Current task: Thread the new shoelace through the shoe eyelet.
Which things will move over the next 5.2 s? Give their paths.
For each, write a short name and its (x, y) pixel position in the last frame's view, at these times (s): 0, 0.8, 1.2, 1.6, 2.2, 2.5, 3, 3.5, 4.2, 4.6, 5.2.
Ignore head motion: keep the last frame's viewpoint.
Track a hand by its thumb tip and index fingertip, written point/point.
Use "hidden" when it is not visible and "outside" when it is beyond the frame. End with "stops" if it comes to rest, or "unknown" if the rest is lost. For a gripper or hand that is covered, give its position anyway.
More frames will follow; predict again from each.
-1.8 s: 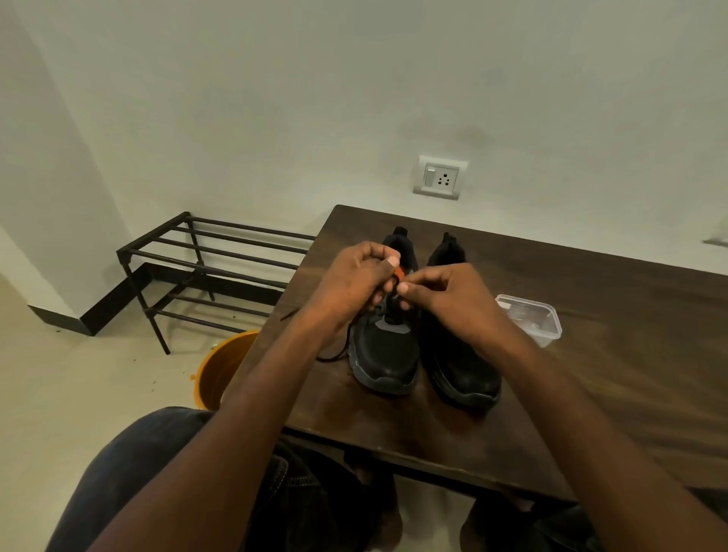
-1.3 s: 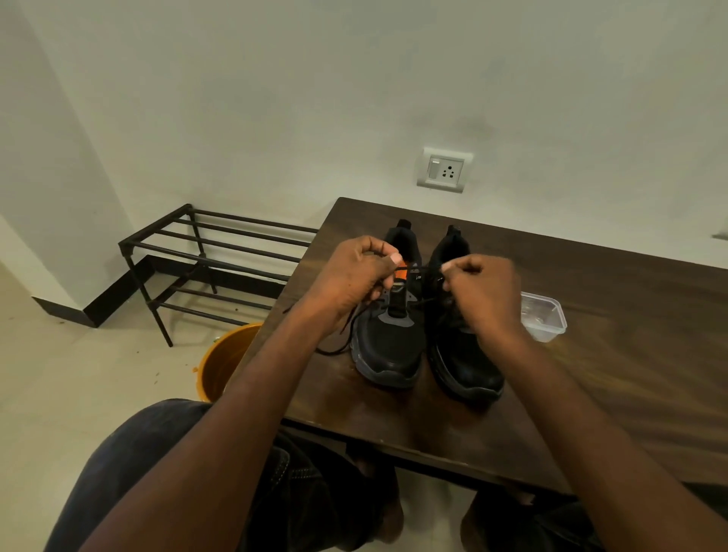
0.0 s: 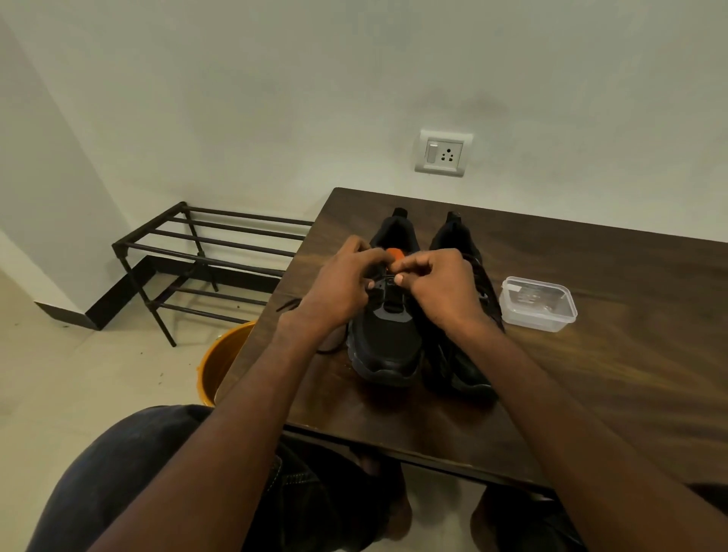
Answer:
black shoelace: (389, 285) (378, 292) (382, 294) (366, 283) (367, 287) (366, 284) (369, 280) (363, 284) (352, 302) (419, 247) (397, 282)
left hand: (373, 285)/(392, 260) (364, 289)/(376, 255) (373, 286)/(380, 280) (337, 202)/(345, 197) (379, 258)/(371, 252) (338, 226)/(349, 229) (354, 248)/(361, 250) (340, 243)/(343, 246) (339, 285)/(335, 284) (419, 226)/(430, 238) (386, 287)/(380, 296)
right hand: (400, 274)/(395, 263) (391, 286)/(383, 282) (393, 289)/(388, 269) (390, 291)/(389, 272) (386, 306)/(388, 268) (386, 306)/(390, 262) (387, 307)/(392, 267) (386, 306)/(389, 265) (366, 309)/(367, 291) (452, 226)/(441, 215) (440, 257)/(435, 255)

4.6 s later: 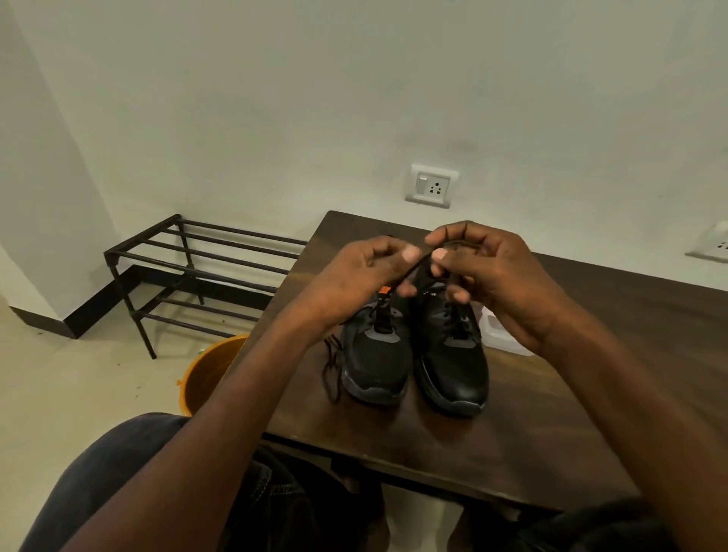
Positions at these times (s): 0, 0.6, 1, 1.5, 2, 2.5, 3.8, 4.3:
black shoelace: (409, 271) (388, 302) (388, 300) (384, 306) (390, 310) (395, 308) (400, 308) (393, 307)
left hand: (410, 253)/(419, 263) (377, 306)/(371, 314) (390, 293)/(391, 294) (382, 295)/(385, 293) (390, 301)/(395, 306) (389, 307)/(390, 300) (355, 307)/(381, 293) (355, 304)/(380, 291)
right hand: (439, 255)/(430, 244) (427, 281)/(423, 279) (398, 280)/(399, 279) (387, 289)/(405, 301) (407, 290)/(410, 305) (399, 291)/(406, 307) (446, 273)/(445, 249) (401, 297)/(404, 282)

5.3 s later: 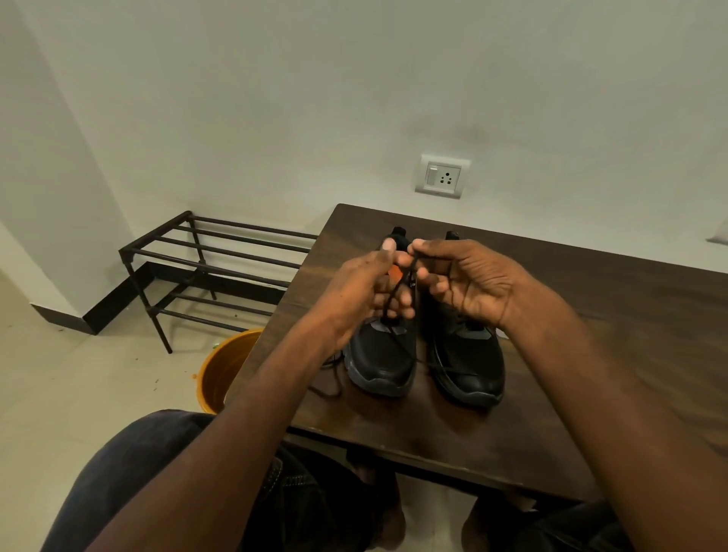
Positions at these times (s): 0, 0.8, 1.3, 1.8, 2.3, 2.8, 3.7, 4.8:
black shoelace: (400, 289) (391, 294) (388, 291) (385, 294) (381, 299) (384, 298) (381, 296) (370, 304)
left hand: (388, 242)/(413, 268) (386, 272)/(385, 270) (377, 274)/(392, 267) (367, 289)/(387, 269) (369, 289)/(388, 270) (370, 295)/(378, 287) (380, 281)/(384, 276) (374, 258)/(371, 256)
right hand: (414, 249)/(409, 253) (400, 287)/(401, 263) (396, 279)/(391, 278) (395, 285)/(395, 282) (389, 290)/(393, 289) (393, 287)/(390, 288) (391, 298)/(391, 274) (393, 301)/(393, 271)

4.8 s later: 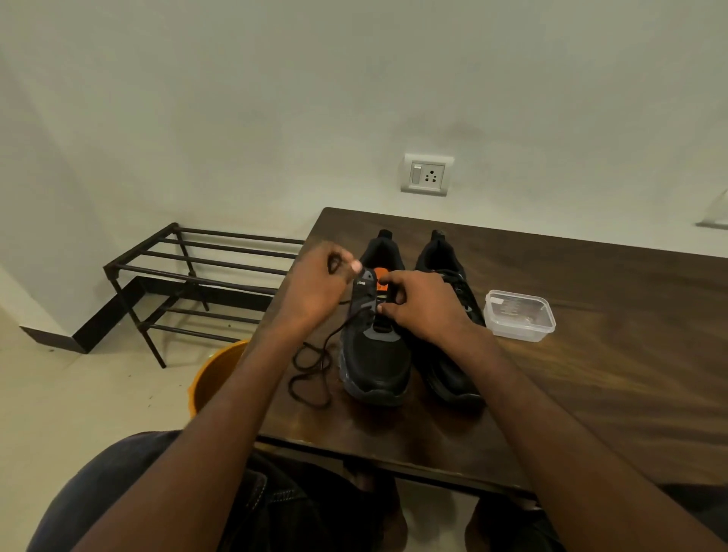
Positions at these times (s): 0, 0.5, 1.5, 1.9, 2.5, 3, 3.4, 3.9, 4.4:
black shoelace: (355, 310) (352, 307) (379, 269) (384, 287) (393, 301) (388, 299) (382, 299) (390, 302) (391, 300)
left hand: (356, 262)/(353, 261) (354, 284)/(353, 286) (372, 231)/(390, 246) (352, 283)/(355, 282) (395, 295)/(392, 270) (389, 285)/(389, 285) (377, 287)/(382, 280) (385, 293)/(389, 288) (389, 294)/(393, 295)
right hand: (379, 305)/(377, 274) (378, 299)/(378, 280) (401, 252)/(392, 242) (429, 267)/(419, 261) (407, 285)/(397, 284) (398, 276)/(395, 274) (398, 292)/(379, 276) (407, 286)/(397, 283) (406, 286)/(395, 280)

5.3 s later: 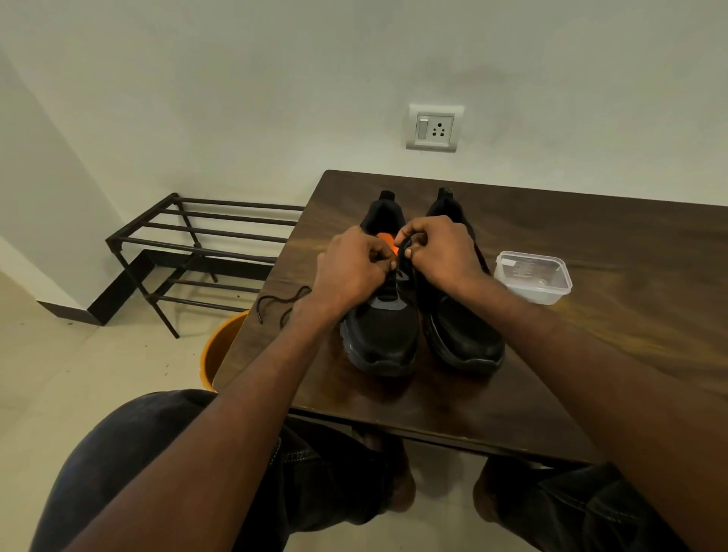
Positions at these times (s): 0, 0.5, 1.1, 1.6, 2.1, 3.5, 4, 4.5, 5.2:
black shoelace: (395, 267) (393, 272) (393, 270) (391, 270) (392, 273) (382, 246) (394, 244) (385, 243) (387, 256)
left hand: (393, 258)/(396, 259) (361, 258)/(388, 244) (358, 261)/(386, 248) (360, 259)/(385, 246) (360, 260)/(382, 242) (354, 199)/(389, 222) (360, 209)/(370, 214) (370, 231)/(366, 216) (372, 233)/(373, 226)
right hand: (411, 249)/(397, 243) (402, 266)/(402, 270) (403, 263)/(407, 259) (398, 264)/(400, 257) (401, 270)/(401, 265) (385, 224)/(375, 236) (433, 216)/(431, 230) (400, 236)/(398, 238) (408, 245)/(398, 243)

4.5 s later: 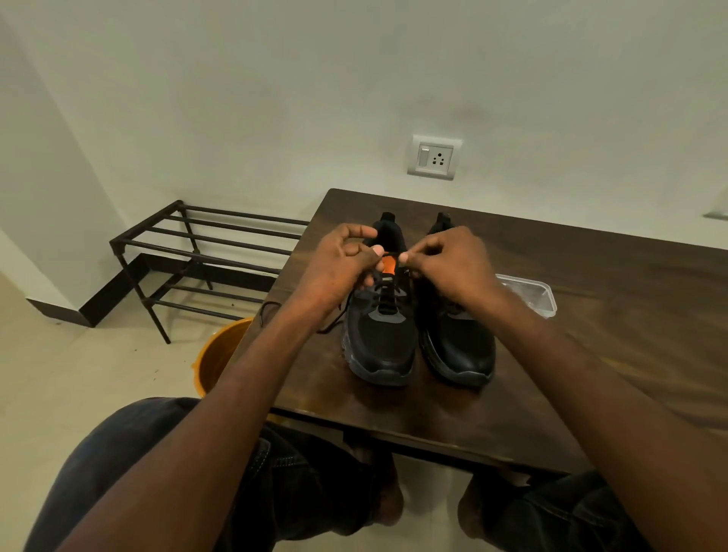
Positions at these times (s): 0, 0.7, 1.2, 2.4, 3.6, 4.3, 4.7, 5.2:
black shoelace: (390, 259) (390, 272) (385, 272) (374, 273) (363, 273) (373, 283) (359, 284) (356, 281)
left hand: (377, 248)/(374, 234) (378, 250)/(379, 243) (377, 266)/(386, 257) (360, 272)/(377, 252) (342, 213)/(343, 211) (374, 272)/(368, 271) (361, 243)/(352, 240) (340, 232)/(344, 234)
right hand: (404, 254)/(402, 256) (410, 263)/(400, 260) (395, 258)/(393, 234) (385, 256)/(377, 249) (379, 283)/(389, 247) (377, 291)/(390, 246) stops

